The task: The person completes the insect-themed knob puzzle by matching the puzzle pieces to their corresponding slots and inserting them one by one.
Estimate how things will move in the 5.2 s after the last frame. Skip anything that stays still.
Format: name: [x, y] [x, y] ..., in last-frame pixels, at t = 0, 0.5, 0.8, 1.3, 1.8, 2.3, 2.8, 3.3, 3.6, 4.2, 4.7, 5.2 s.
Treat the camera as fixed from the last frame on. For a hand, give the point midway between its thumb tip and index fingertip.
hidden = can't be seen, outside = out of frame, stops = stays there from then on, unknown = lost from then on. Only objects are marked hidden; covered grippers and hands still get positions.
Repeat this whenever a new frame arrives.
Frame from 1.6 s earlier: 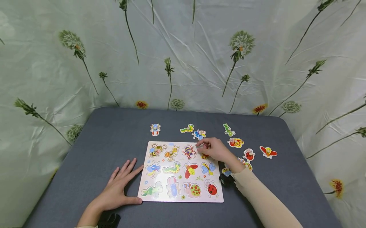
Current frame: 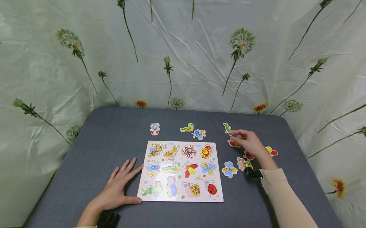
right hand: [230, 137] [234, 139] [235, 142] [235, 141] [235, 142] [236, 141] [236, 141] [236, 142] stops

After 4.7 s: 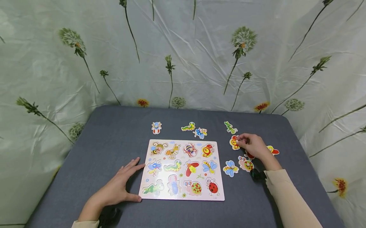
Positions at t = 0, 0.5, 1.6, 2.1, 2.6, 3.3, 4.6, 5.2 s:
red and yellow bug puzzle piece: [236, 142] [234, 142] [228, 143] [223, 145] [215, 149] [207, 151] stops
right hand: [236, 142] [236, 143] [230, 143] [225, 146] [217, 150] [208, 151] stops

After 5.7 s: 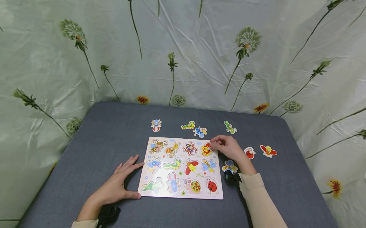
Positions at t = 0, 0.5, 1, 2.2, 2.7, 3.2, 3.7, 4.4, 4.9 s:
right hand: [209, 144] [207, 137] [201, 132] [199, 132] [204, 130] stops

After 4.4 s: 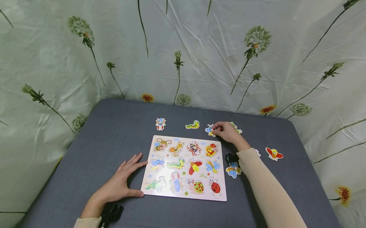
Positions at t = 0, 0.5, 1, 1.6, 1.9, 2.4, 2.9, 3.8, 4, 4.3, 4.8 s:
blue fly puzzle piece: [211, 130] [211, 130] [212, 131] [204, 136] [202, 138] [194, 144] [185, 148] [171, 155] [167, 158] [162, 162] [158, 164]
right hand: [211, 131] [211, 131] [212, 131] [205, 136] [201, 139] [193, 144] [185, 148] [169, 157] [166, 158] [161, 161] [157, 164]

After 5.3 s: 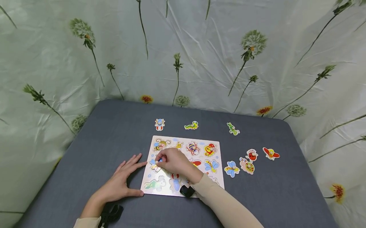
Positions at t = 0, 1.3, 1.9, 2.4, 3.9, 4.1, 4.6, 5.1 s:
right hand: [155, 165] [153, 166] [154, 166] [154, 167] [186, 134] [189, 131] [192, 126] [190, 126]

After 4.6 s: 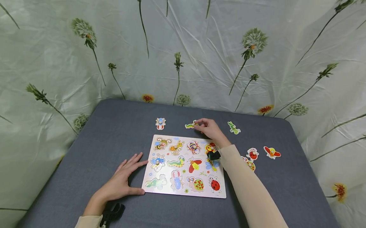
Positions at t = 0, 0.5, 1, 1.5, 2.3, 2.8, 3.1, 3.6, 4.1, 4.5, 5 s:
green caterpillar puzzle piece: [192, 125] [192, 125] [192, 125] [192, 125] [192, 126] [193, 126] [193, 126] [193, 126] [193, 127] [193, 129] [190, 135]
right hand: [192, 125] [191, 125] [191, 125] [190, 125] [190, 126] [190, 126] [190, 126] [190, 126] [192, 127] [191, 130] [188, 136]

